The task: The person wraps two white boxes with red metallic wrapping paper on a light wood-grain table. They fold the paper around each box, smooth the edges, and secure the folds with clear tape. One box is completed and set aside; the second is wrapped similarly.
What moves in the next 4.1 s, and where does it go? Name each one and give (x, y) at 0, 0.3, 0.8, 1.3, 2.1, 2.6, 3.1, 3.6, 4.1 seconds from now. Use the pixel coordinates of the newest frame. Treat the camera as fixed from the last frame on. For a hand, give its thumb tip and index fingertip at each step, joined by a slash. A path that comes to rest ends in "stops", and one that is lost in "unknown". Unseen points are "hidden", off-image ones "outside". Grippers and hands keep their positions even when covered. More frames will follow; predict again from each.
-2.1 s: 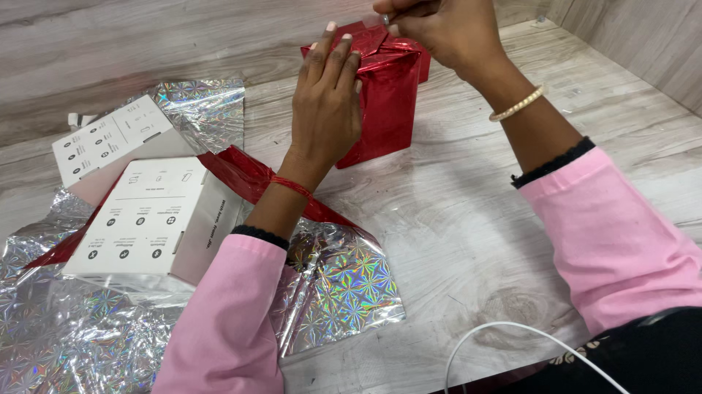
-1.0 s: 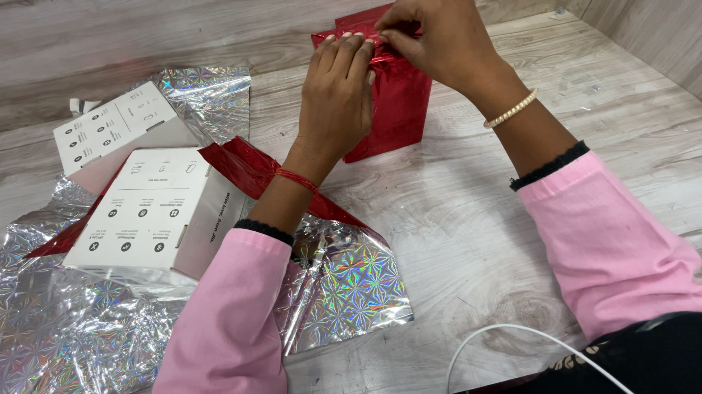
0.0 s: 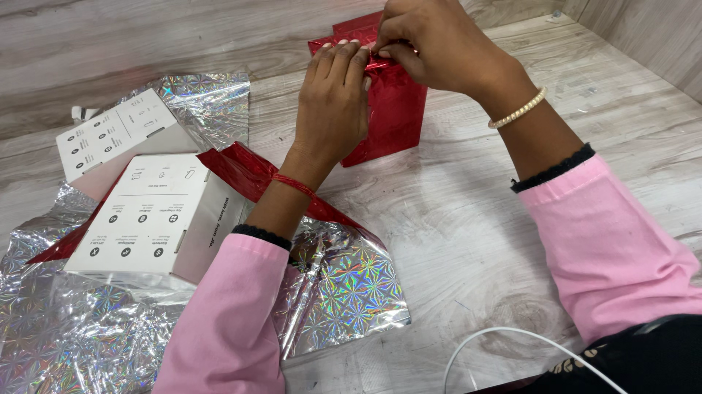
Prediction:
red foil-wrapped box: (380, 96) (378, 97) (379, 96) (379, 96) (377, 98) (377, 97) (377, 94) (372, 89) (344, 84)
piece of clear tape: (372, 50) (372, 50) (373, 44) (369, 49) (369, 48) (372, 51) (373, 46) (374, 47) (339, 52)
left hand: (365, 79)/(362, 50) (365, 80)/(364, 50) (366, 80)/(361, 49) (363, 82)/(358, 53) (361, 81)/(357, 53) (363, 84)/(359, 56) (364, 81)/(358, 53) (364, 97)/(339, 54) (331, 114)/(275, 79)
right hand: (384, 49)/(388, 47) (394, 51)/(386, 49) (400, 40)/(376, 34) (414, 48)/(374, 49) (403, 51)/(377, 47) (410, 49)/(382, 54) (400, 25)/(390, 7) (397, 147)/(391, 78) (368, 144)/(390, 73)

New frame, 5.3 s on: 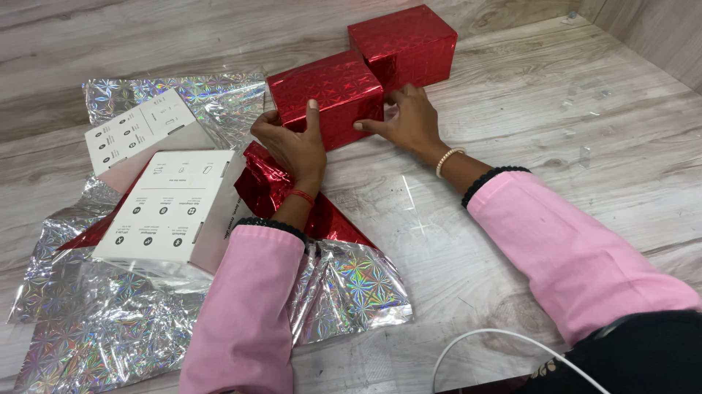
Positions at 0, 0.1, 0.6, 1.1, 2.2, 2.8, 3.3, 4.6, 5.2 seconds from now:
red foil-wrapped box: (326, 98) (326, 98) (322, 84) (315, 74) (343, 102) (355, 103) stops
left hand: (314, 103)/(276, 113) (319, 103)/(272, 114) (326, 116)/(283, 101) (307, 117)/(277, 92) (311, 125)/(291, 123) (307, 116)/(308, 123) (310, 129)/(303, 119) (325, 131)/(318, 139) (323, 130)/(321, 135)
right hand: (355, 131)/(387, 107) (357, 131)/(390, 120) (365, 110)/(379, 110) (362, 102)/(369, 90) (387, 90)/(393, 55) (374, 119)/(369, 105) (380, 118)/(373, 106) stops

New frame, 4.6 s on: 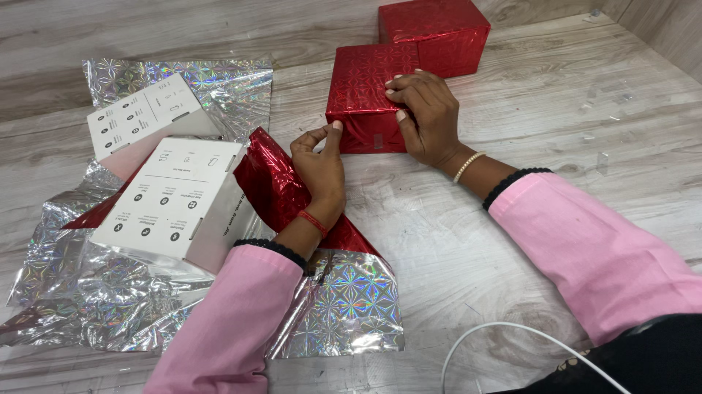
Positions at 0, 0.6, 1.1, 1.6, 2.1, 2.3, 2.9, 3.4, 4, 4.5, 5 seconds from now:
red foil-wrapped box: (372, 96) (369, 96) (374, 94) (379, 94) (385, 91) (383, 89) (377, 90) (378, 90) (375, 87) (358, 90) (342, 78)
left hand: (339, 122)/(332, 130) (337, 121)/(334, 127) (365, 129)/(345, 96) (343, 103)/(324, 73) (342, 113)/(315, 96) (348, 118)/(341, 109) (347, 104)/(336, 91) (318, 108)/(324, 98) (391, 141)/(371, 155) (329, 116)/(331, 122) (343, 121)/(298, 101)
right hand: (398, 109)/(391, 100) (399, 110)/(391, 100) (398, 109)/(391, 99) (398, 111)/(393, 99) (397, 112)/(392, 100) (395, 112)/(391, 98) (396, 113)/(391, 99) (395, 114)/(391, 99) (448, 49)/(431, 49) (417, 77)/(412, 63) (398, 98)/(403, 85)

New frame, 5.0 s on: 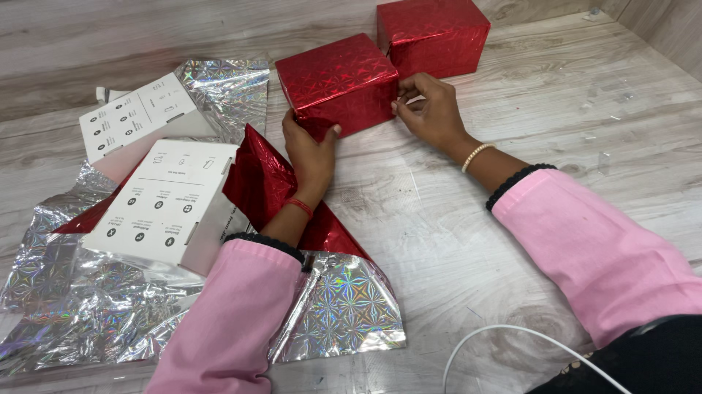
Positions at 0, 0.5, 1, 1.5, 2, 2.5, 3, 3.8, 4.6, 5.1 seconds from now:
red foil-wrapped box: (338, 88) (341, 62) (340, 48) (344, 46) (343, 44) (342, 43) (332, 69) stops
red foil-wrapped box: (434, 36) (434, 36) (430, 32) (429, 34) (427, 38) (427, 37) (424, 33) (422, 60) stops
white printed cardboard box: (167, 206) (167, 206) (167, 206) (167, 206) (167, 206) (167, 206) (167, 206) (167, 206) (284, 181) (372, 149)
red and silver wrapping sheet: (208, 273) (208, 273) (208, 273) (208, 273) (208, 273) (208, 273) (208, 273) (208, 273) (339, 230) (394, 206)
left hand: (339, 126)/(294, 106) (332, 88)/(296, 91) (313, 85)/(291, 79) (333, 82)/(294, 75) (334, 78)/(294, 75) (333, 78)/(295, 74) (343, 93)/(285, 79) (252, 119)/(234, 106) (388, 195)/(375, 170) (344, 172)/(327, 148)
right hand: (395, 103)/(400, 91) (399, 113)/(393, 75) (467, 34)/(479, 36) (478, 12)/(477, 13) (479, 16)/(468, 23) (463, 23)/(484, 26) (460, 26)/(489, 30) (344, 195)/(362, 137) (417, 109)/(430, 113) (486, 66)/(503, 33)

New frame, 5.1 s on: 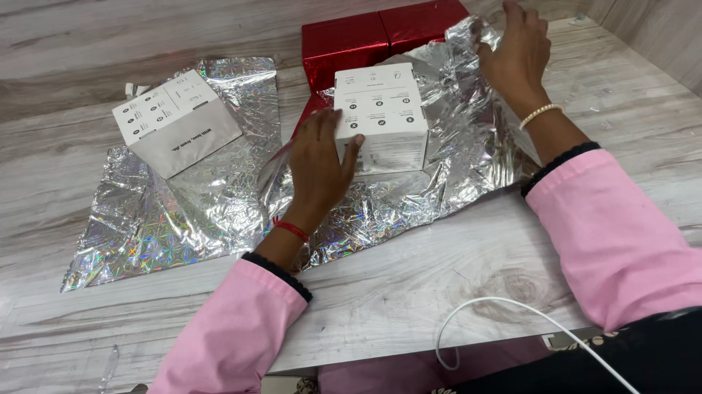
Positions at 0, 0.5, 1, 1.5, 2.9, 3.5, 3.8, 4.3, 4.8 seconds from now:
red and silver wrapping sheet: (400, 170) (409, 174) (392, 176) (383, 178) (394, 177) (396, 177) (396, 181) (395, 179) (395, 161)
left hand: (354, 134)/(338, 114) (311, 146)/(281, 127) (281, 140)/(263, 142) (223, 110)/(257, 112) (301, 128)/(276, 106) (295, 126)/(280, 113) stops
right hand: (487, 42)/(502, 10) (337, 119)/(334, 88) (355, 120)/(386, 123) (397, 142)/(396, 76) (416, 125)/(392, 64) (415, 130)/(398, 58) (421, 129)/(395, 77) (414, 137)/(389, 74) (420, 124)/(406, 57)

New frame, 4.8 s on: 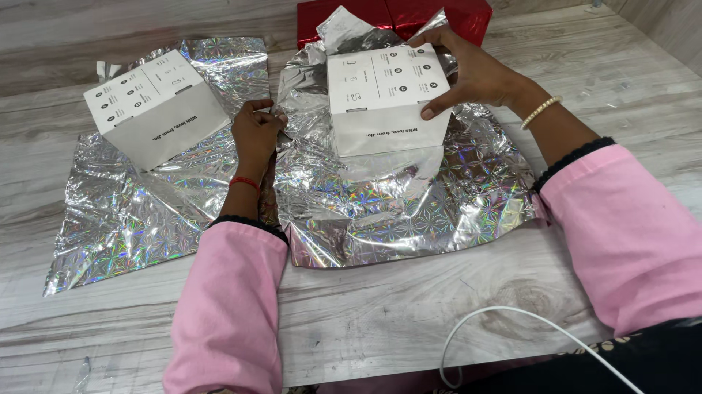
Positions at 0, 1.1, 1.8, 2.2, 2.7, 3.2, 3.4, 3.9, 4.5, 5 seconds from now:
red and silver wrapping sheet: (397, 162) (402, 158) (401, 155) (402, 155) (402, 153) (401, 156) (413, 141) (377, 96) (390, 89) (391, 84)
left hand: (283, 119)/(271, 104) (449, 227)/(451, 172) (442, 233)/(449, 176) (443, 233)/(449, 177) (445, 236)/(451, 175) (411, 234)/(407, 217) (399, 180)/(398, 172) (364, 30)/(368, 30) (377, 97)/(382, 89) (367, 106)/(371, 104)
right hand: (424, 121)/(410, 46) (427, 132)/(409, 38) (433, 125)/(420, 28) (433, 125)/(419, 29) (434, 128)/(425, 17) (443, 76)/outside (436, 70)/(413, 33) (433, 78)/(420, 61) (435, 99)/(413, 50) (473, 69)/(471, 15)

